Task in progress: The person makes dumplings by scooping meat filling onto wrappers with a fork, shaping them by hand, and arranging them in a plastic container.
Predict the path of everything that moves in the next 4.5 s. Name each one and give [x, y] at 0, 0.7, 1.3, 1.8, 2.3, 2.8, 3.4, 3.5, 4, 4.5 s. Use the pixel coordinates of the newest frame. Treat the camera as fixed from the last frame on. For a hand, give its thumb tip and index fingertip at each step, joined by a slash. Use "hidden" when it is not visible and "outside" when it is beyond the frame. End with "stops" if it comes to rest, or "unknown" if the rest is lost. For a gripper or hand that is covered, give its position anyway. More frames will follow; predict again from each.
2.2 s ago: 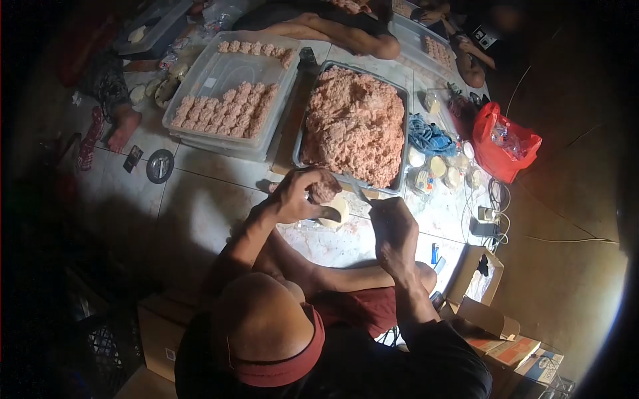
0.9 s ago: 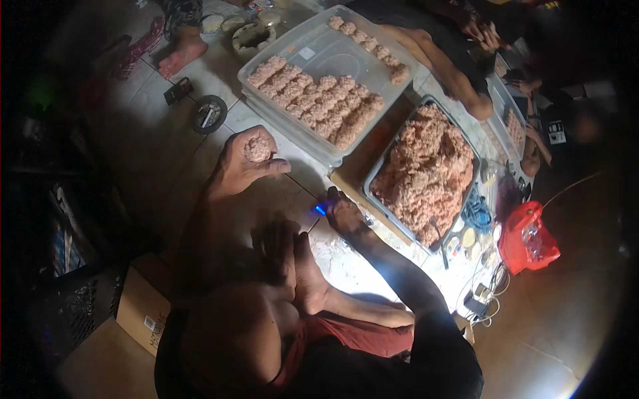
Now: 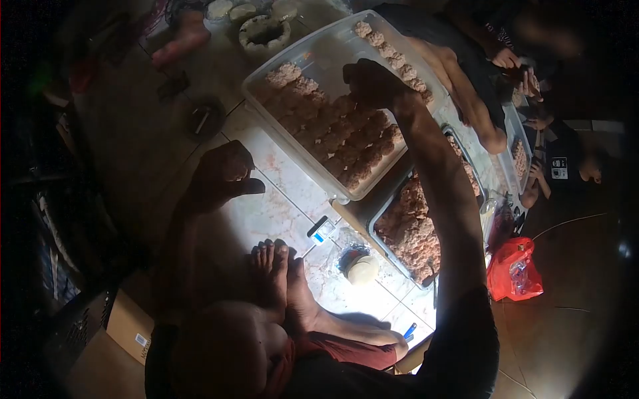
blue cloth: [473, 247] [473, 247] [473, 247] [473, 247] [473, 247] [473, 247] [473, 247] [473, 247] [475, 247] [494, 250]
meat dumpling: [236, 167] [255, 167] [310, 99] [344, 65] [337, 79] [334, 88] hidden hidden hidden hidden
left hand: [265, 191]/[249, 171] [266, 195]/[265, 163] [237, 143]/[248, 103] [226, 140]/[231, 135] [221, 139]/[225, 135] [226, 144]/[230, 134] [357, 255]/[362, 218] [382, 290]/[390, 254] [365, 311]/[373, 289] [366, 294]/[364, 289]
right hand: [351, 91]/[349, 84] [357, 95]/[344, 87] [325, 103]/[320, 84] [341, 68]/[330, 52] [336, 78]/[335, 77] [335, 78]/[327, 68] [387, 311]/[380, 299] [396, 323]/[391, 313] [472, 266]/[485, 265] [494, 271]/[500, 269]

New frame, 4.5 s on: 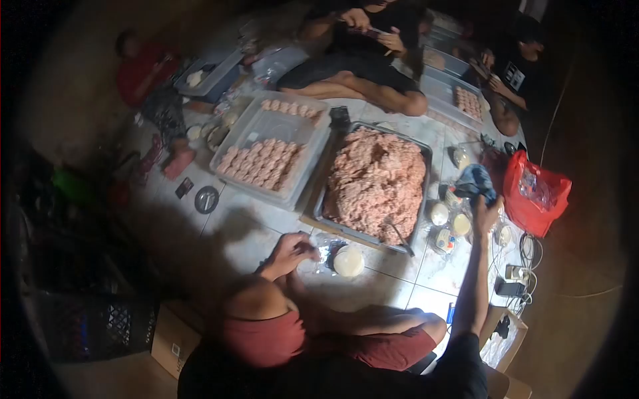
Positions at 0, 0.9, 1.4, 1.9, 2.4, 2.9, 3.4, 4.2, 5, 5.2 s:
metal fork: [400, 236] [400, 236] [400, 236] [400, 236] [400, 236] [400, 236] [400, 236] [400, 236] [406, 200] [404, 193]
blue cloth: [476, 184] [350, 215] [338, 267] [338, 253] [370, 216] [338, 265] [422, 295] [393, 273] stops
left hand: [315, 254]/[312, 251] [366, 259]/[379, 205] [354, 237]/[369, 206] [326, 218]/[351, 212] [309, 221]/[338, 209] [349, 245]/[362, 211] [322, 247]/[318, 250] [341, 272]/[346, 265] [340, 274]/[345, 266] [342, 269]/[345, 266]
right hand: [480, 197]/[490, 192] [359, 226]/[354, 212] [365, 252]/[364, 242] [345, 238]/[344, 225] [373, 199]/[378, 196] [328, 264]/[321, 263] [411, 293]/[416, 288] [426, 263]/[434, 259] [409, 212]/[407, 210] [410, 202]/[408, 199]

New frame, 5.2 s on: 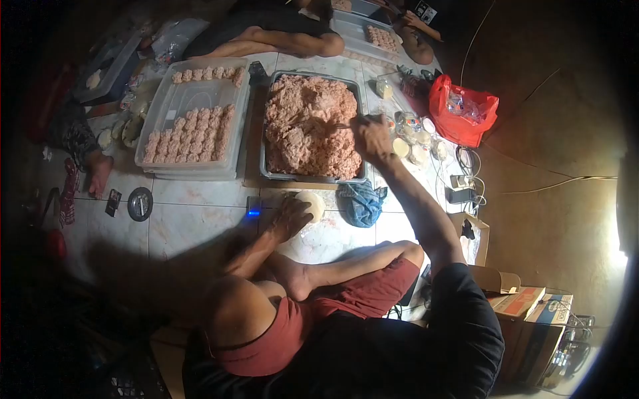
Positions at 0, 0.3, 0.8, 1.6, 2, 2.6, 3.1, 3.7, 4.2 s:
metal fork: [349, 126] [348, 134] [359, 150] [338, 156] [296, 194] [342, 149] [310, 184] [334, 141] [297, 203]
round wrapper made into a meat dumpling: hidden [311, 204] [293, 210] [294, 165] [271, 189] [284, 200] [281, 196] [278, 197] [266, 188]
left hand: [307, 219]/[309, 215] [310, 209]/[307, 208] [289, 204]/[283, 194] [250, 151]/[298, 149] [234, 166]/[280, 159] [262, 175]/[293, 183] [252, 169]/[297, 177] [251, 175]/[287, 181] [230, 170]/[270, 162]
right hand: [359, 133]/[355, 131] [357, 137]/[353, 140] [369, 149]/[370, 150] [339, 160]/[337, 154] [308, 206]/[302, 197] [355, 154]/[350, 151] [332, 197]/[319, 185] [342, 152]/[339, 150] [310, 211]/[300, 199]

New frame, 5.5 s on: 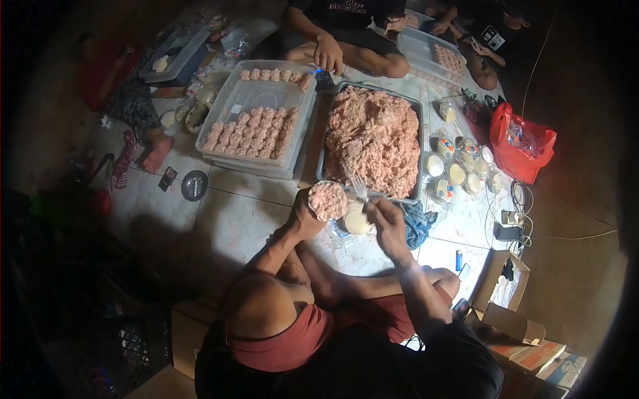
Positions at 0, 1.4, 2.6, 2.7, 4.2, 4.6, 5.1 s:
metal fork: [363, 196] [345, 218] [345, 208] [366, 210] [354, 210] [386, 169] [374, 205]
left hand: [343, 209]/[346, 203] [351, 223]/[344, 201] [350, 207]/[332, 189] [341, 206]/[332, 187] [352, 210]/[341, 198] [354, 226]/[350, 207] [350, 217]/[342, 203]
right hand: [367, 206]/[360, 204] [347, 227]/[343, 221] [355, 223]/[350, 213] [375, 221]/[371, 213] [368, 220]/[367, 218] [395, 177]/[385, 165] [380, 219]/[378, 214]

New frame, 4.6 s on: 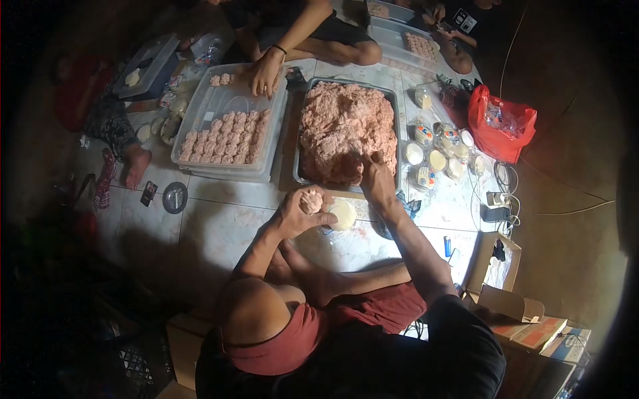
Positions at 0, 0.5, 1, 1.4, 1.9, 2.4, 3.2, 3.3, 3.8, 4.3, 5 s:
metal fork: [362, 163] [352, 200] [337, 204] [342, 201] [363, 223] [363, 227] [376, 213] [365, 201] [369, 191] [380, 183] [372, 156]
round wrapper made into a meat dumpling: [312, 201] [309, 203] [304, 199] [294, 195] [282, 203] stops
round wrapper made into a meat dumpling: hidden hidden hidden hidden hidden hidden hidden [340, 212] [333, 233] [327, 226] [327, 209]
left hand: [334, 224]/[329, 205] [330, 215]/[320, 201] [328, 204]/[320, 186] [310, 208]/[303, 188] [292, 210]/[283, 199] [292, 215]/[285, 191] [340, 228]/[342, 220] [339, 230]/[338, 228] [336, 230]/[340, 223] [331, 221]/[335, 216] [313, 185]/[338, 195]
right hand: [373, 169]/[362, 158] [360, 214]/[357, 210] [350, 212]/[349, 208] [349, 209]/[347, 204] [377, 233]/[375, 231] [380, 235]/[375, 232] [383, 218]/[383, 216] [377, 205]/[376, 206] [380, 191]/[380, 195] [389, 187]/[388, 191] [380, 168]/[377, 161]

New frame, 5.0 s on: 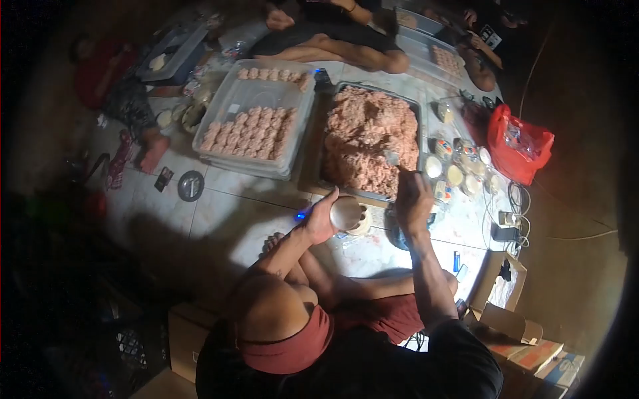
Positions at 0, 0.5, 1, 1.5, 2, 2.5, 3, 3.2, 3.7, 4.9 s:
metal fork: [397, 165] [400, 165] [410, 166] [372, 204] [382, 215] [379, 195] [398, 164] [400, 161] [377, 190] [362, 201]
round wrapper made into a meat dumpling: [346, 212] [354, 195] [350, 198] [362, 189] [350, 185] [356, 191] [363, 184] [354, 182] [358, 189] [346, 198]
left hand: [335, 187]/[358, 200] [328, 162]/[362, 175] [326, 171]/[360, 181] [336, 162]/[372, 165] [342, 165]/[361, 166] [364, 188]/[366, 173] [358, 176]/[371, 165] [354, 183]/[362, 171] [364, 188]/[366, 189] [328, 167]/[363, 176]
right hand: [404, 178]/[402, 170] [408, 171]/[405, 166] [418, 173]/[417, 171] [380, 214]/[379, 210] [395, 225]/[393, 224] [384, 210]/[384, 204] [404, 170]/[402, 172] [413, 175]/[410, 174] [386, 202]/[384, 195] [386, 206]/[380, 198]

